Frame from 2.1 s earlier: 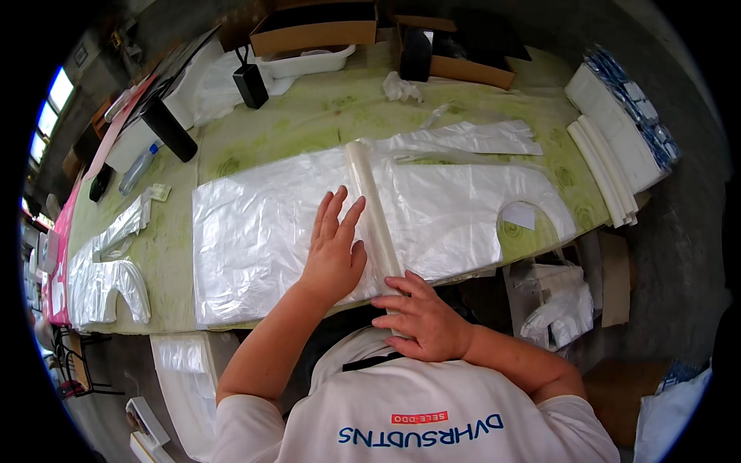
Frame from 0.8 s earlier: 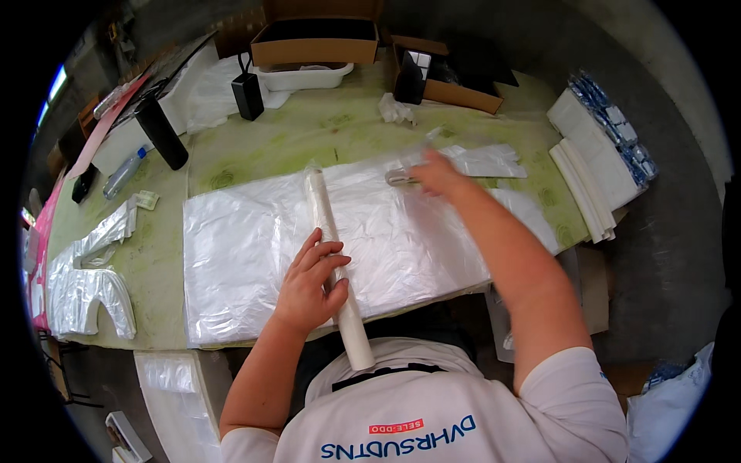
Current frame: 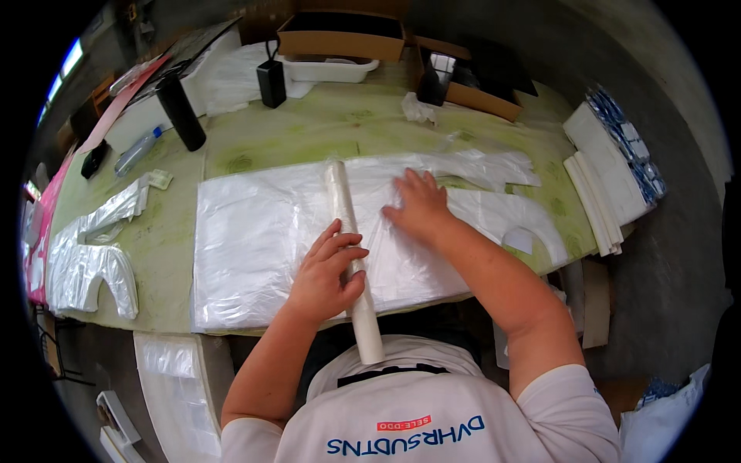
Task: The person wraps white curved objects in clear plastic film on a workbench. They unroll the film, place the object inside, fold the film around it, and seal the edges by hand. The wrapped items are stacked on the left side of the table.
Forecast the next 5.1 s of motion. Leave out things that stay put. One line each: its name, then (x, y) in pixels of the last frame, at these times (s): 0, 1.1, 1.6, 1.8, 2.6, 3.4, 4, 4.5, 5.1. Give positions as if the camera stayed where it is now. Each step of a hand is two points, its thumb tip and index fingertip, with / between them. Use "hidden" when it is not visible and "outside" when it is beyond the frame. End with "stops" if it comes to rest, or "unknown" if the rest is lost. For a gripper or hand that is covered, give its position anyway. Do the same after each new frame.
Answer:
white rolling tube: (353, 260) (331, 264) (282, 267) (238, 273) (246, 283) (339, 306) (365, 267) (385, 265) (395, 273)
clear plastic film sheet: (345, 231) (324, 242) (277, 243) (234, 247) (237, 256) (334, 286) (356, 240) (372, 242) (380, 253)
left hand: (356, 274)/(363, 255) (324, 253)/(336, 243) (282, 280)/(286, 257) (250, 275)/(236, 246) (246, 297)/(242, 274) (377, 369)/(312, 323) (351, 335)/(308, 291) (389, 235)/(347, 195) (330, 181)/(331, 182)
right hand: (390, 212)/(397, 180) (343, 309)/(340, 285) (339, 376)/(329, 364) (347, 371)/(341, 364) (360, 348)/(352, 334) (361, 328)/(362, 338) (383, 315)/(374, 300) (406, 326)/(408, 294) (433, 333)/(428, 304)

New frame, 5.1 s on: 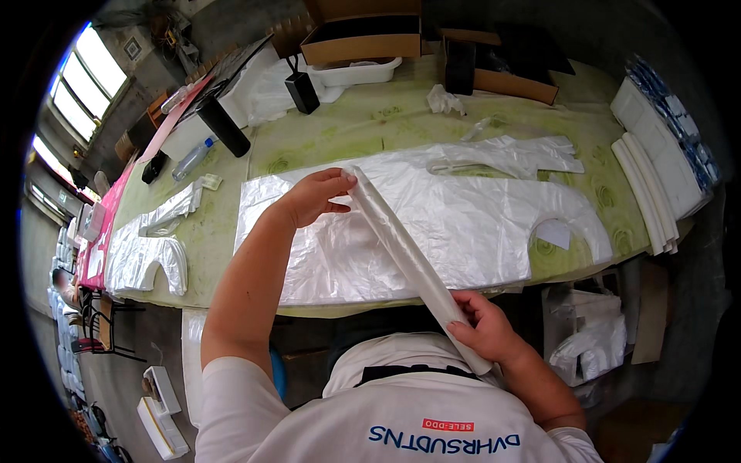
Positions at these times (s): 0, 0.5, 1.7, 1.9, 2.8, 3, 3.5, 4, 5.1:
white rolling tube: (412, 264) (413, 263) (408, 273) (414, 271) (502, 363) (502, 345) (425, 239) (444, 194) (444, 194)
clear plastic film sheet: (397, 243) (398, 242) (393, 252) (399, 250) (388, 248) (390, 251) (383, 267) (388, 281) (387, 256)
left hand: (350, 176)/(356, 176) (348, 162)/(367, 176) (341, 167)/(355, 183) (354, 184)/(356, 186) (360, 175)/(350, 157) (365, 195)/(351, 171) (382, 324)/(407, 281) (379, 309)/(410, 286) (399, 286)/(389, 231)
right hand: (446, 328)/(447, 298) (446, 323)/(446, 295) (441, 327)/(440, 300) (438, 319)/(440, 292) (533, 413)/(538, 390) (534, 399)/(541, 373) (494, 258)/(496, 227) (445, 281)/(433, 251) (401, 261)/(405, 240)

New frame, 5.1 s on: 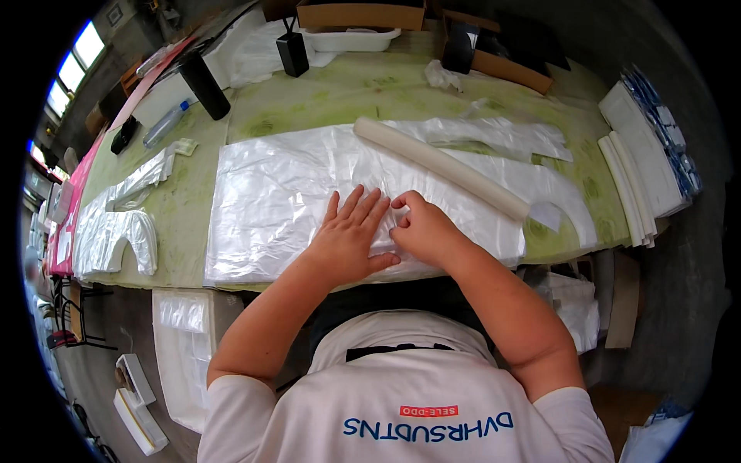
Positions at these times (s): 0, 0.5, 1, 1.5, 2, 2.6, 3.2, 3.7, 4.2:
clear plastic film sheet: (382, 228) (407, 258) (405, 231) (407, 219) (421, 214) (407, 219) (405, 221) (413, 243) (421, 257)
left hand: (393, 260)/(384, 202) (379, 280)/(411, 246) (386, 240)/(376, 239) (392, 248)/(403, 221) (401, 240)/(419, 211) (360, 266)/(354, 258) (391, 248)/(395, 225) (388, 259)/(397, 236) (394, 261)/(403, 248)
right hand: (396, 234)/(399, 212) (437, 279)/(427, 258) (422, 235)/(428, 241) (421, 227)/(426, 227) (439, 221)/(446, 198) (447, 276)/(448, 263) (423, 220)/(426, 209) (428, 248)/(429, 224) (441, 262)/(442, 236)

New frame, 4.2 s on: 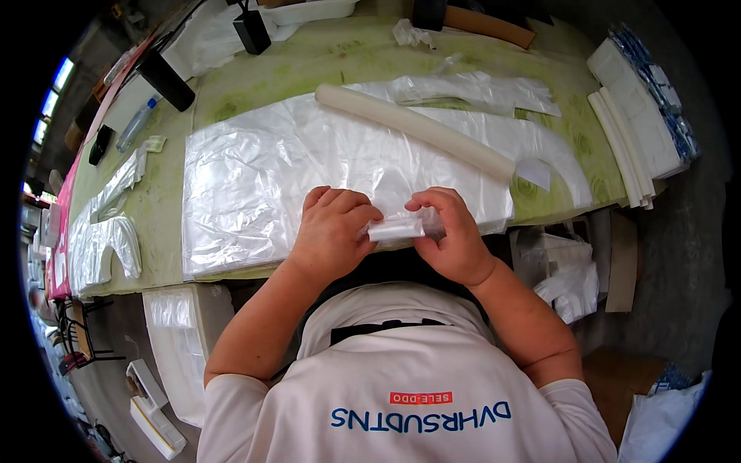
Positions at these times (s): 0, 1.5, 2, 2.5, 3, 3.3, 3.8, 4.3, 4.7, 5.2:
clear plastic film sheet: (396, 226) (396, 193) (400, 187) (407, 272) (392, 271) (392, 270) (391, 269) (390, 271) (396, 274) (404, 281)
left hand: (369, 232)/(377, 217) (390, 246)/(397, 201) (370, 276)/(378, 264) (401, 291)/(416, 261) (353, 249)/(408, 236) (383, 275)/(403, 250) (383, 285)/(396, 241) (383, 280)/(394, 238) (395, 294)/(411, 262) (399, 307)/(422, 287)
right hand: (420, 230)/(416, 201) (408, 201)/(404, 177) (411, 192)/(412, 175) (424, 279)/(432, 260) (432, 281)/(452, 263) (425, 288)/(442, 262) (421, 292)/(434, 264) (417, 293)/(422, 282) (413, 277)/(421, 264) (419, 275)/(425, 249)

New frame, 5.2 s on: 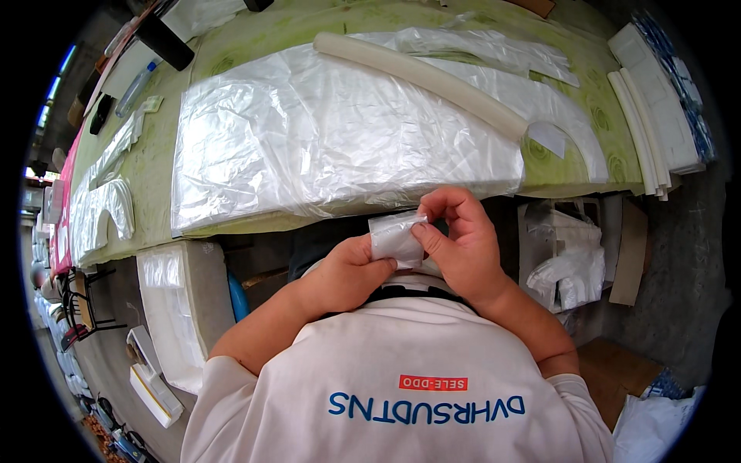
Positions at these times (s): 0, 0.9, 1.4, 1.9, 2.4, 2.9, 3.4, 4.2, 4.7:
clear plastic film sheet: (397, 238) (407, 205) (406, 198) (381, 197) (383, 225) (386, 223) (405, 215) (414, 225) (416, 222)
left hand: (391, 268)/(418, 248) (339, 175)/(377, 161) (352, 192)/(419, 198) (338, 188)/(401, 187) (334, 190)/(396, 197) (360, 218)/(391, 211) (381, 232)/(415, 224) (391, 247)/(411, 242) (397, 245)/(405, 229)
right hand: (414, 232)/(422, 204) (426, 212)/(440, 182) (428, 204)/(433, 173) (411, 230)/(425, 212) (386, 262)/(388, 235) (390, 258)/(389, 232) (422, 222)/(427, 207) (437, 213)/(449, 195) (442, 211)/(458, 199)

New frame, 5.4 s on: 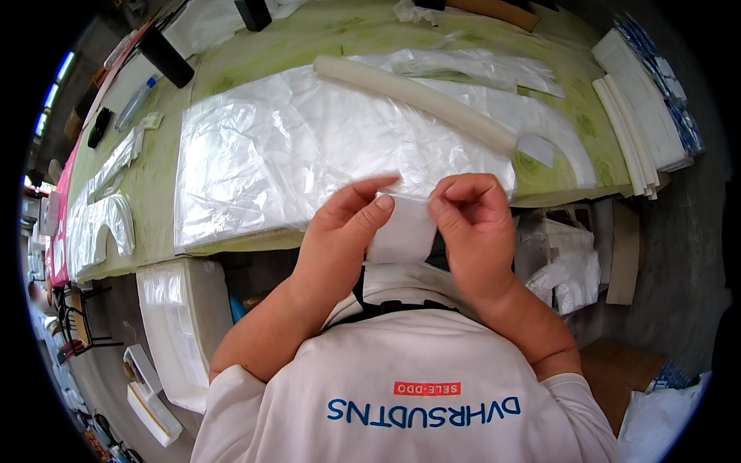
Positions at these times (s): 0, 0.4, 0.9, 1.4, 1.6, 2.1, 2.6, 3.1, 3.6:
clear plastic film sheet: (403, 228) (391, 213) (171, 242) (189, 327) (195, 322) (191, 330) (186, 332) (182, 324) (182, 324)
left hand: (385, 205)/(388, 181) (380, 225)/(387, 206) (173, 254)/(167, 242) (187, 332)/(185, 320) (201, 321)/(200, 308) (210, 327)/(208, 313) (194, 326)/(194, 317) (207, 341)/(210, 338) (203, 335)/(203, 330)
right hand: (434, 205)/(451, 190) (435, 187)/(446, 175) (407, 213)/(408, 206) (374, 222)/(374, 215) (367, 228)/(367, 222) (363, 232)/(363, 226) (375, 228)/(373, 221) (365, 232)/(363, 225) (365, 235)/(363, 228)

